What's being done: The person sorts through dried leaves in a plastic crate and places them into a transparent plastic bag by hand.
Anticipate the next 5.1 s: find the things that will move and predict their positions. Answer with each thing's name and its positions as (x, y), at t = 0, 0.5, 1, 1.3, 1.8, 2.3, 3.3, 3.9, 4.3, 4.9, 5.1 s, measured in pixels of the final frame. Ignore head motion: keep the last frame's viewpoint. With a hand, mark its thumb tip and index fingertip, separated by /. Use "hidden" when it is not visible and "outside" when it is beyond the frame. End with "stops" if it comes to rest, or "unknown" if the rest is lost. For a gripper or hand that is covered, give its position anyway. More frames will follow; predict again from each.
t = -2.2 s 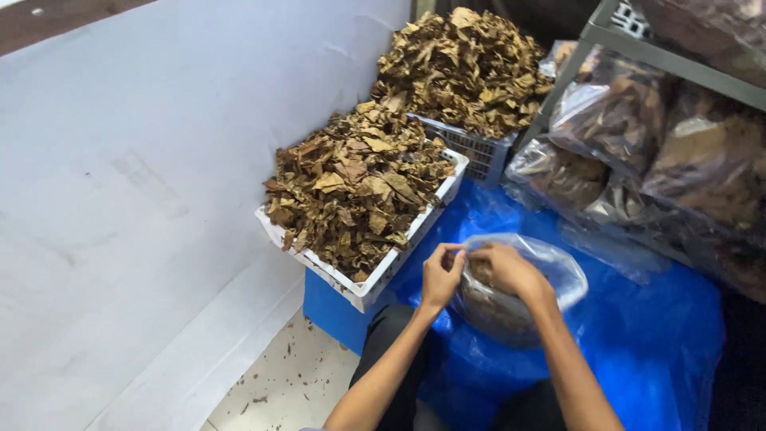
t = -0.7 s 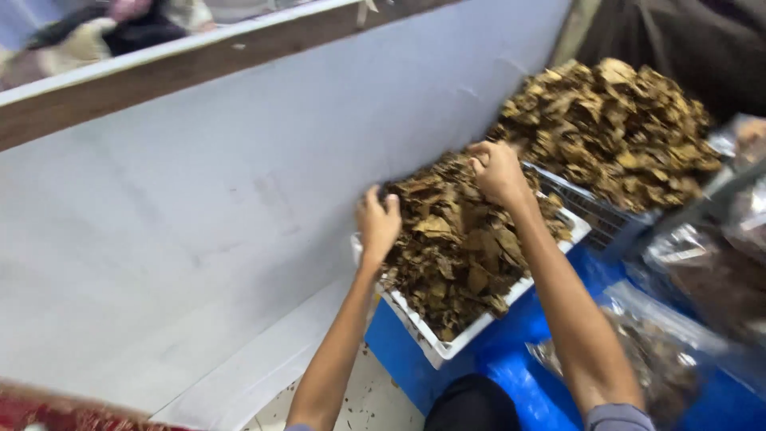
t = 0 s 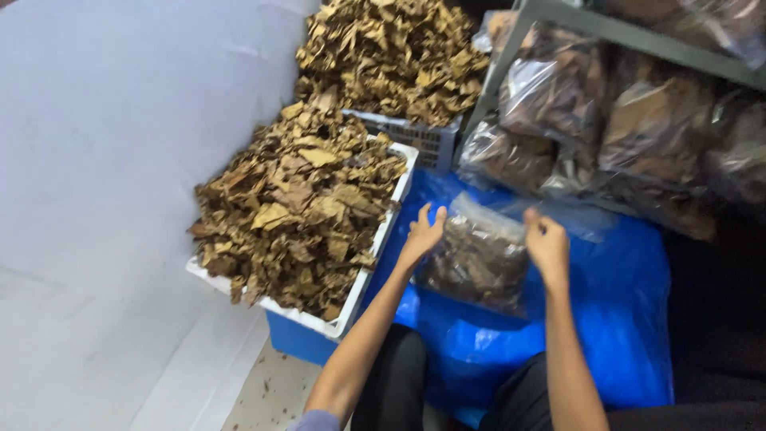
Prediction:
transparent plastic bag of leaves: (479, 257) (513, 222) (527, 245) (508, 251) (498, 258) (501, 262) (497, 262) (504, 269) (493, 257) stops
left hand: (444, 207)/(432, 208) (474, 194)/(462, 201) (480, 211)/(472, 205) (478, 215)/(465, 203) (461, 228)/(466, 223) (488, 225)/(485, 214) (468, 247)/(472, 233) (477, 232)/(482, 226) (443, 220)/(440, 207) (189, 216)/(186, 220) (199, 202)/(197, 208)
right hand: (530, 213)/(529, 227) (523, 239)/(537, 218) (577, 250)/(577, 242) (562, 259)/(573, 247) (469, 260)/(468, 248) (487, 276)/(489, 255) (542, 251)/(536, 238) (581, 245)/(581, 242) (512, 207)/(525, 199) (251, 178)/(261, 160) (213, 192)/(232, 160)

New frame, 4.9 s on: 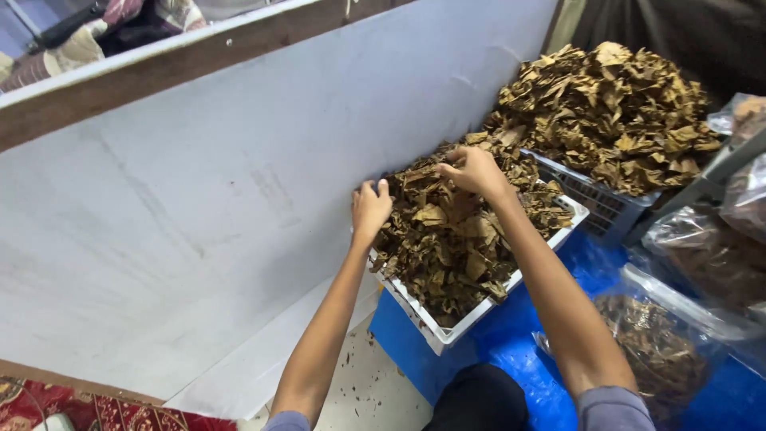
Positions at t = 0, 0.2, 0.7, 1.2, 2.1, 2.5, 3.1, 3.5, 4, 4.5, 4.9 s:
transparent plastic bag of leaves: (646, 347) (646, 347) (646, 347) (646, 347) (646, 347) (646, 347) (646, 347) (652, 365) (639, 381) (639, 387) (627, 387)
handful of dried leaves: hidden (405, 173) (406, 168) (422, 131) (613, 175) (706, 236) (659, 321) (667, 336) hidden hidden hidden
left hand: (386, 182)/(375, 185) (393, 175)/(383, 180) (397, 160)/(390, 168) (425, 125)/(409, 124) (615, 164)/(597, 156) (715, 228)/(688, 213) (698, 293)/(667, 295) (698, 314)/(653, 300) (652, 351)/(643, 335) (654, 391)/(663, 361) (662, 411)/(678, 397)
right hand: (438, 171)/(449, 160) (401, 172)/(421, 153) (404, 167)/(404, 164) (419, 140)/(416, 129) (608, 182)/(602, 173) (698, 240)/(693, 227) (665, 317)/(667, 315) (682, 318)/(685, 332) (674, 360)/(688, 344) (729, 394)/(724, 393) (761, 390)/(742, 385)

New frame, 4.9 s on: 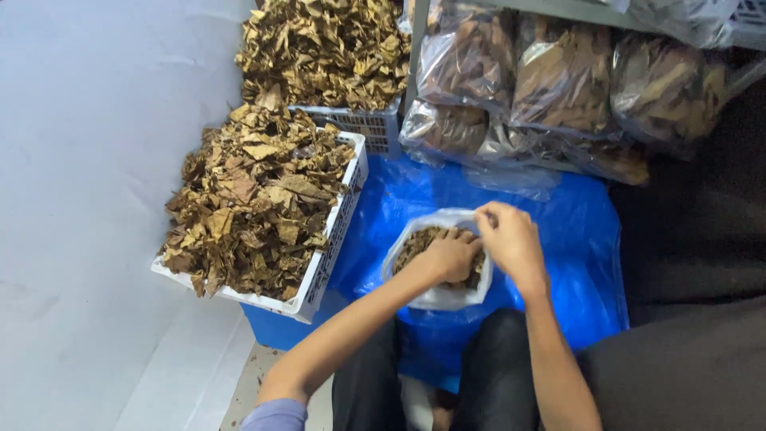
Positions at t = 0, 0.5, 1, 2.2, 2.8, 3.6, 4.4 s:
transparent plastic bag of leaves: (439, 260) (442, 261) (455, 261) (443, 244) (441, 221) (452, 230) (452, 236)
left hand: (469, 261)/(476, 245) (471, 261)/(480, 247) (403, 248)/(403, 245) (421, 220)/(408, 198) (383, 211)/(384, 183) (417, 212)/(404, 204) (393, 229)/(413, 196)
right hand: (482, 215)/(477, 218) (502, 226)/(496, 224) (470, 270)/(462, 253) (449, 221)/(450, 216) (491, 210)/(493, 194) (491, 202)/(516, 193) (507, 231)/(506, 203)

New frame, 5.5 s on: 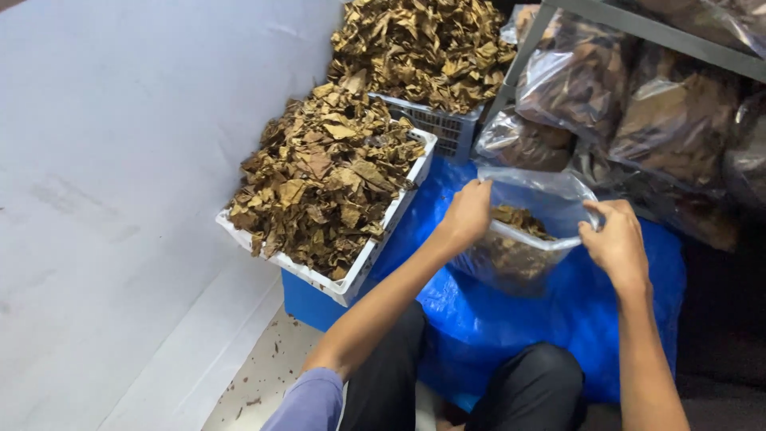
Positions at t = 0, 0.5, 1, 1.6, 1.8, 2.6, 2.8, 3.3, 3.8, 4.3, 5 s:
transparent plastic bag of leaves: (523, 233) (521, 231) (517, 235) (511, 246) (512, 241) (512, 232) stops
handful of dried leaves: hidden hidden hidden hidden hidden hidden hidden hidden (289, 116) (288, 107) (276, 61)
left hand: (487, 206)/(491, 190) (496, 204)/(491, 191) (485, 215)/(488, 199) (485, 207)/(490, 192) (487, 204)/(495, 188) (475, 180)/(468, 187) (374, 158)/(381, 158) (276, 114)/(262, 117) (270, 106)/(262, 123) (275, 105)/(279, 112) (249, 41)/(253, 52)
right hand: (584, 229)/(586, 207) (571, 217)/(585, 202) (575, 227)/(573, 216) (576, 227)/(573, 213) (583, 224)/(578, 211) (554, 186)/(556, 173) (426, 185)/(434, 155) (310, 114)/(333, 104) (285, 130)/(296, 115) (284, 121)/(279, 100) (268, 74)/(257, 40)

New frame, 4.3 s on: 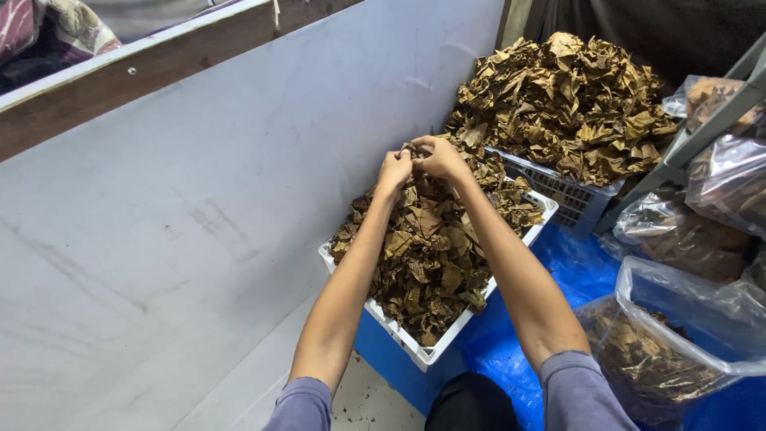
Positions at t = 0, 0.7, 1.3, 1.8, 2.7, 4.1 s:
transparent plastic bag of leaves: (664, 341) (664, 341) (664, 341) (664, 341) (664, 341) (666, 372)
handful of dried leaves: (415, 154) (428, 115) (463, 132) (700, 223) (692, 316) hidden
left hand: (407, 152)/(404, 157) (411, 96)/(402, 101) (443, 119)/(460, 127) (682, 197)/(674, 209) (728, 284)/(670, 271) (658, 335)/(652, 327)
right hand: (409, 167)/(407, 146) (417, 127)/(416, 93) (463, 147)/(463, 117) (679, 238)/(690, 199) (694, 323)/(712, 294) (679, 363)/(681, 332)

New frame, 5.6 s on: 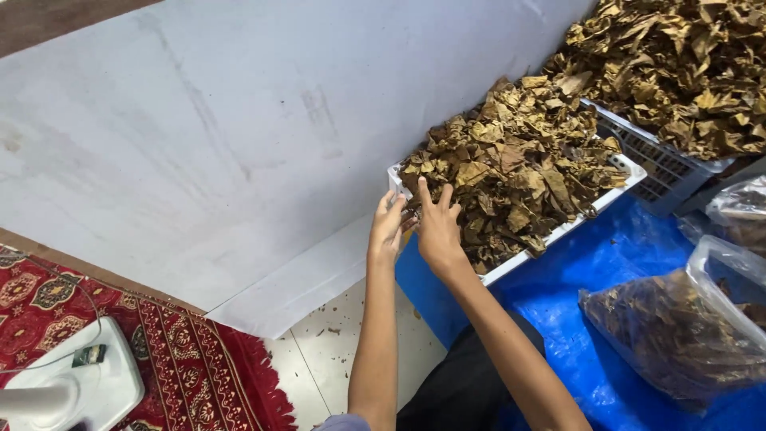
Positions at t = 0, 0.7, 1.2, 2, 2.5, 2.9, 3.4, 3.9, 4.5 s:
handful of dried leaves: hidden hidden (472, 181) (517, 132) (529, 122) (534, 119) (534, 129) (552, 134) (571, 140)
left hand: (401, 195)/(389, 192) (421, 189)/(414, 180) (449, 173)/(432, 156) (513, 133)/(501, 116) (517, 127)/(512, 114) (515, 111)/(513, 102) (511, 106)/(509, 88) (538, 100)/(544, 85) (581, 112)/(577, 108)
right hand: (422, 225)/(425, 182) (447, 210)/(440, 196) (474, 185)/(479, 169) (512, 150)/(532, 118) (532, 134)/(545, 111) (544, 125)/(545, 109) (548, 128)/(567, 113) (589, 117)/(585, 125) (580, 100)/(568, 109)

